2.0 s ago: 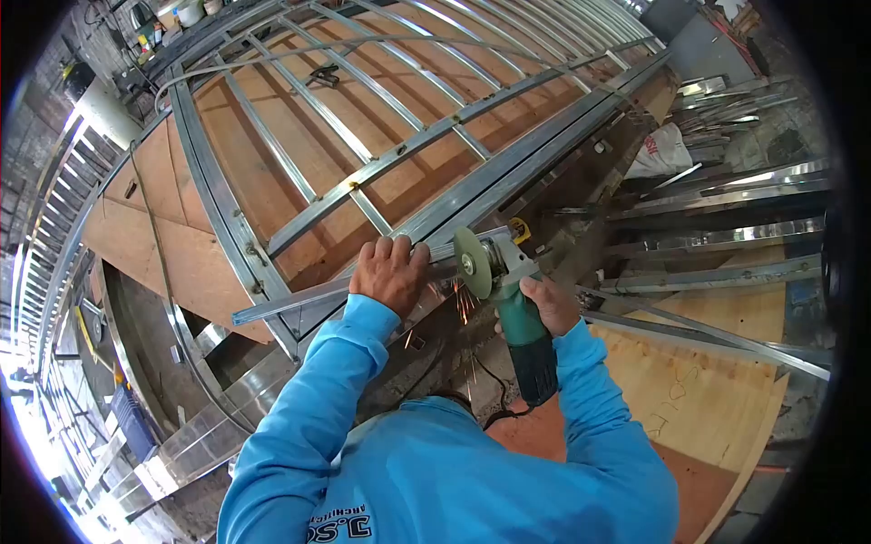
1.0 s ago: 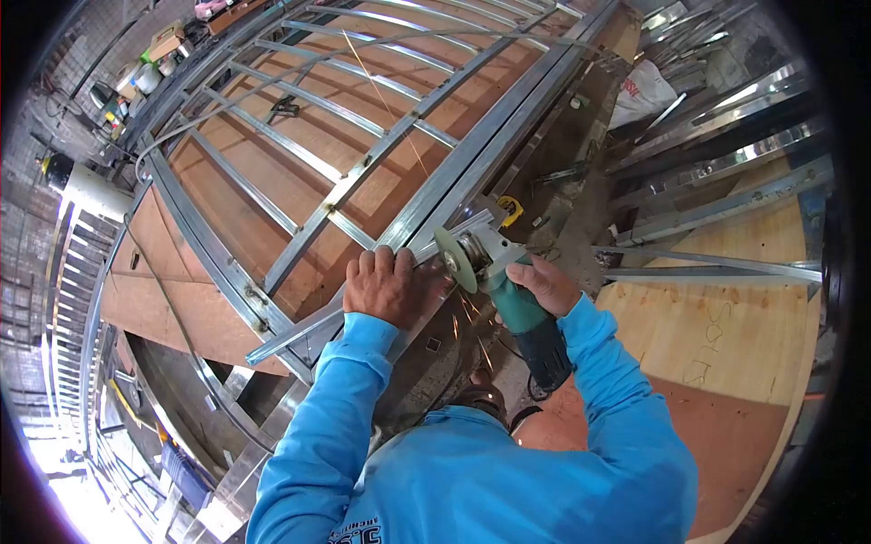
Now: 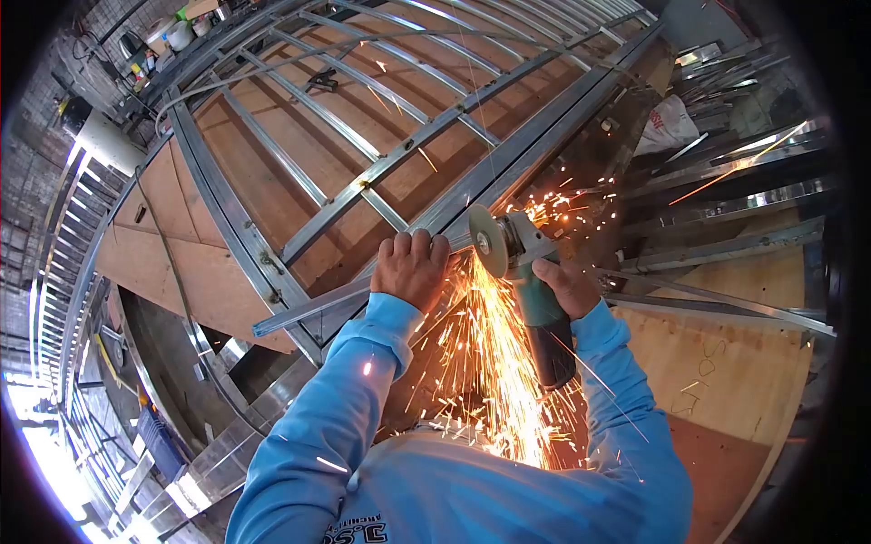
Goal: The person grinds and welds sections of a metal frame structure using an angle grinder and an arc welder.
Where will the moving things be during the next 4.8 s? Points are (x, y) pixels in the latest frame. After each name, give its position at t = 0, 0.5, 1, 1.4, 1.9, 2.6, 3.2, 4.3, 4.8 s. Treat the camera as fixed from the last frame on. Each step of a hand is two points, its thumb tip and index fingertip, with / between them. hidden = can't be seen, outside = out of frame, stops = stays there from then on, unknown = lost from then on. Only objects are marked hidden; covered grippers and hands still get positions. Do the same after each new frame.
green angle grinder: (535, 292) (535, 291) (538, 305) (556, 332) (541, 317) (538, 303) (532, 303) (529, 323) (530, 311)
left hand: (452, 261)/(438, 249) (446, 262)/(438, 248) (449, 260)/(437, 251) (452, 279)/(445, 254) (442, 278)/(441, 255) (438, 270)/(437, 253) (437, 271)/(436, 255) (431, 280)/(430, 263) (436, 275)/(429, 263)
right hand: (537, 263)/(523, 261) (537, 256)/(521, 252) (538, 274)/(531, 267) (567, 301)/(545, 307) (547, 284)/(529, 281) (535, 274)/(527, 263) (531, 273)/(519, 266) (541, 294)/(520, 286) (534, 280)/(516, 281)

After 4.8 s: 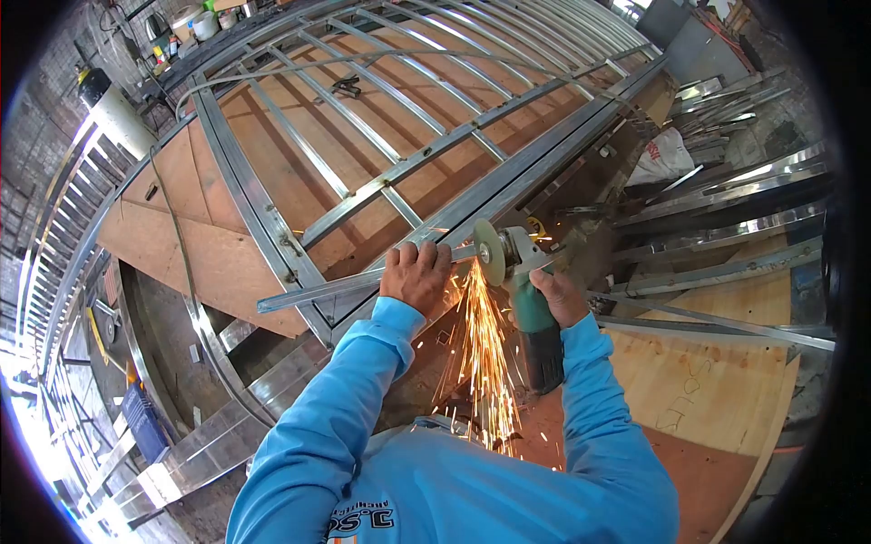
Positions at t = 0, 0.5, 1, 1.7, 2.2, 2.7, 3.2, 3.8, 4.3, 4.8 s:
green angle grinder: (531, 302) (530, 302) (541, 360) (546, 375) (610, 333) (641, 284) (601, 249) (589, 233) (592, 232) (586, 228)
short square metal tube piece: hidden hidden (487, 265) (487, 265) (481, 242) (594, 230) (552, 174) stops
left hand: (447, 267)/(442, 255) (444, 267)/(440, 254) (450, 273)/(449, 250) (532, 435)/(518, 401) (489, 260)/(479, 251) (568, 250)/(564, 231) (535, 181)/(534, 179) stops
right hand: (536, 272)/(518, 277) (530, 272)/(518, 270) (572, 346)/(534, 339) (568, 371)/(538, 359) (632, 328)/(602, 318) (669, 278)/(633, 267) (610, 230)/(594, 223) (596, 212)/(581, 212) (602, 210)/(586, 212) (593, 205)/(578, 206)

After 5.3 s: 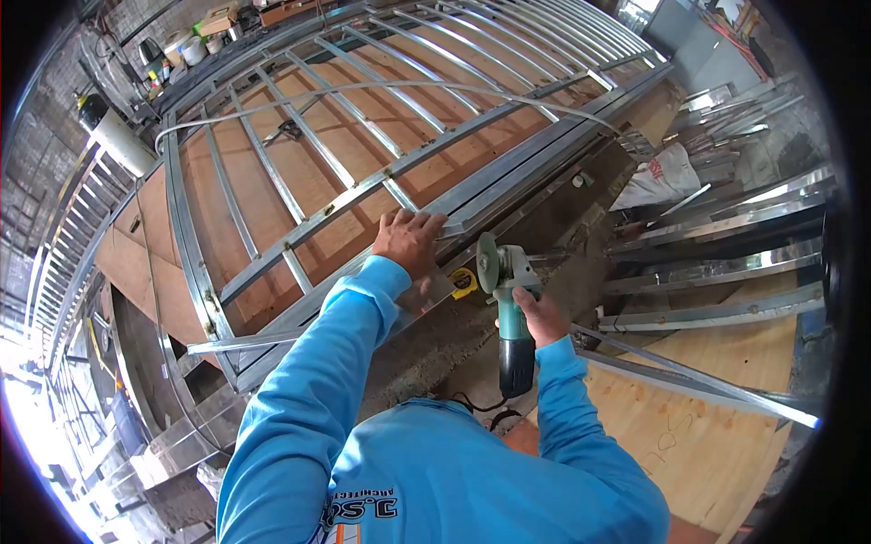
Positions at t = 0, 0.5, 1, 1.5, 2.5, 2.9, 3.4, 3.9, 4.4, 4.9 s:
green angle grinder: (513, 313) (501, 298) (496, 298) (497, 310) (502, 322) (491, 313) (487, 307) (491, 354) (452, 368) (227, 514)
short square metal tube piece: (446, 231) (444, 233) (442, 235) (440, 238) (442, 247) (437, 245) (438, 245) (428, 240) (401, 263) (401, 263)
left hand: (433, 244)/(439, 231) (434, 244)/(434, 235) (435, 244)/(435, 235) (433, 245)/(433, 236) (434, 258)/(428, 249) (432, 252)/(426, 249) (434, 255)/(427, 249) (431, 248)/(421, 231) (470, 407)/(440, 347) (312, 490)/(281, 452)
right hand: (518, 292)/(512, 286) (505, 280)/(503, 271) (502, 278)/(503, 268) (504, 287)/(504, 277) (501, 298)/(498, 289) (496, 288)/(494, 277) (494, 284)/(493, 273) (512, 325)/(497, 324) (534, 319)/(462, 300) (295, 467)/(284, 439)

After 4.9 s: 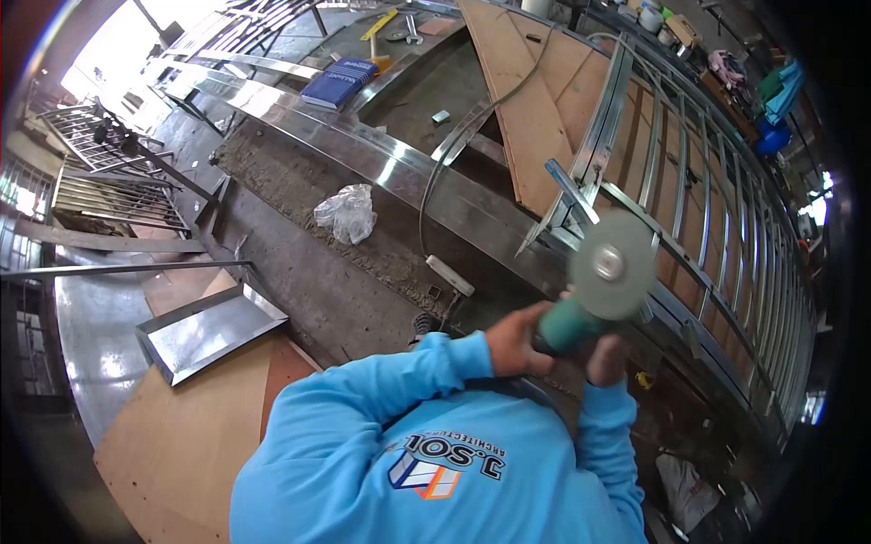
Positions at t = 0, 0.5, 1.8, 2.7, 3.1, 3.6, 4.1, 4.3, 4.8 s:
green angle grinder: (577, 310) (296, 189) (283, 189) (542, 411) hidden hidden hidden hidden hidden
short square metal tube piece: (691, 336) (691, 336) (691, 336) (691, 336) (716, 393) (729, 440) (758, 453) (764, 465) (773, 467)
left hand: (555, 365)/(569, 315) (322, 209)/(318, 213) (300, 191)/(289, 216) (689, 363)/(701, 352) (684, 325)/(684, 317) (731, 438)/(727, 437) (760, 450)/(757, 450) (766, 462)/(763, 464) (774, 465)/(771, 465)
right hand: (588, 343)/(581, 314) (447, 299)/(472, 307) (480, 331)/(518, 313) (547, 478)/(556, 479) outside (623, 521)/(620, 524) (603, 536)/(595, 538) (656, 531)/(649, 533) (706, 519)/(700, 520)

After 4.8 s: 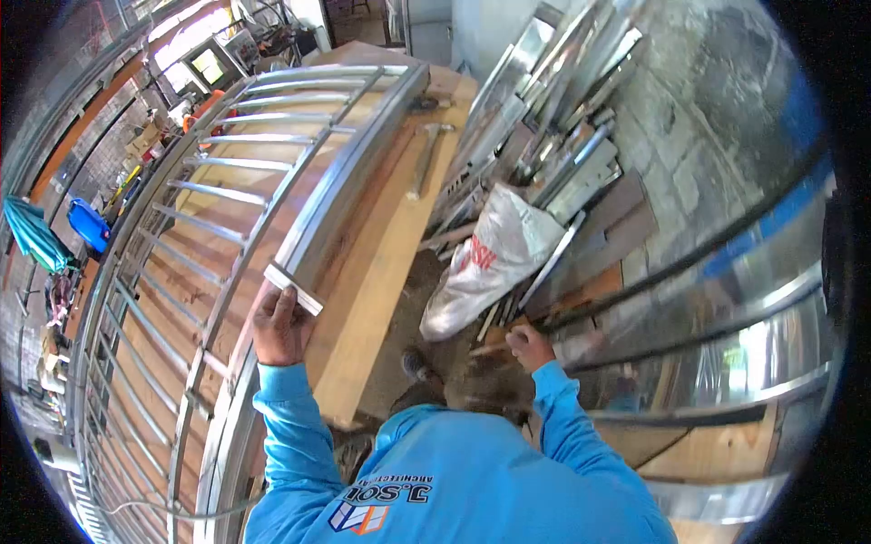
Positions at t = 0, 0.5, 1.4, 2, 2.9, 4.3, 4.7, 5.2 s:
short square metal tube piece: (293, 288) (297, 165) (363, 92) (373, 82) (373, 85) (378, 98) stops
left hand: (285, 287)/(295, 290) (295, 169)/(301, 175) (359, 92)/(362, 99) (377, 79)/(379, 92) (377, 79)/(382, 90) (390, 100)/(393, 105) (388, 96)/(391, 102) (384, 93)/(386, 105)
right hand: (507, 337)/(515, 332) (506, 268)/(516, 267) (440, 170)/(445, 158) (439, 174)/(443, 157) stops

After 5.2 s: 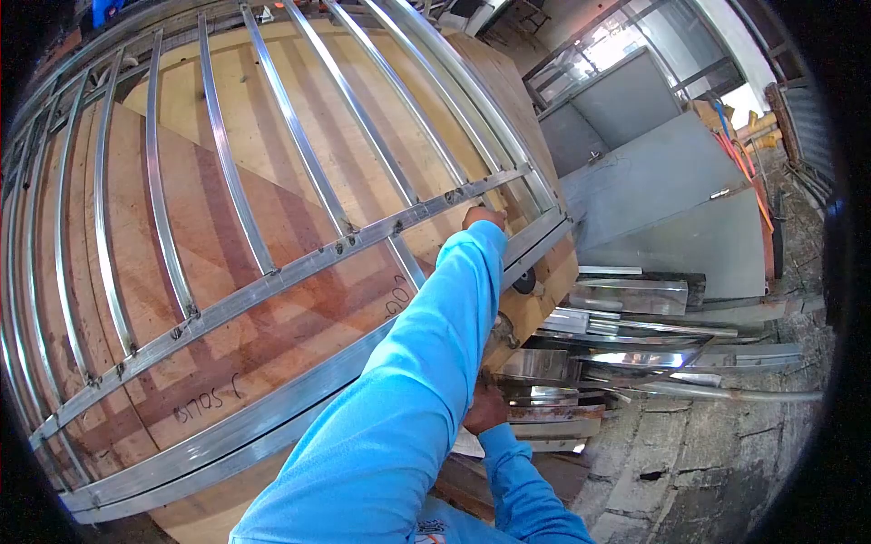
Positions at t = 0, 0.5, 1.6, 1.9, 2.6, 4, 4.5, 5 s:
short square metal tube piece: (486, 203) (488, 207) (474, 204) (467, 199) (460, 185) stops
left hand: (503, 213)/(488, 222) (505, 224)/(492, 225) (496, 215)/(483, 225) (509, 212)/(502, 225) (310, 394)/(294, 377) unknown
right hand: (453, 402)/(477, 372) (457, 402)/(474, 372) (448, 405)/(476, 370) (452, 401)/(479, 373) (458, 396)/(477, 373) (427, 494)/(438, 486) (388, 505)/(405, 493) unknown

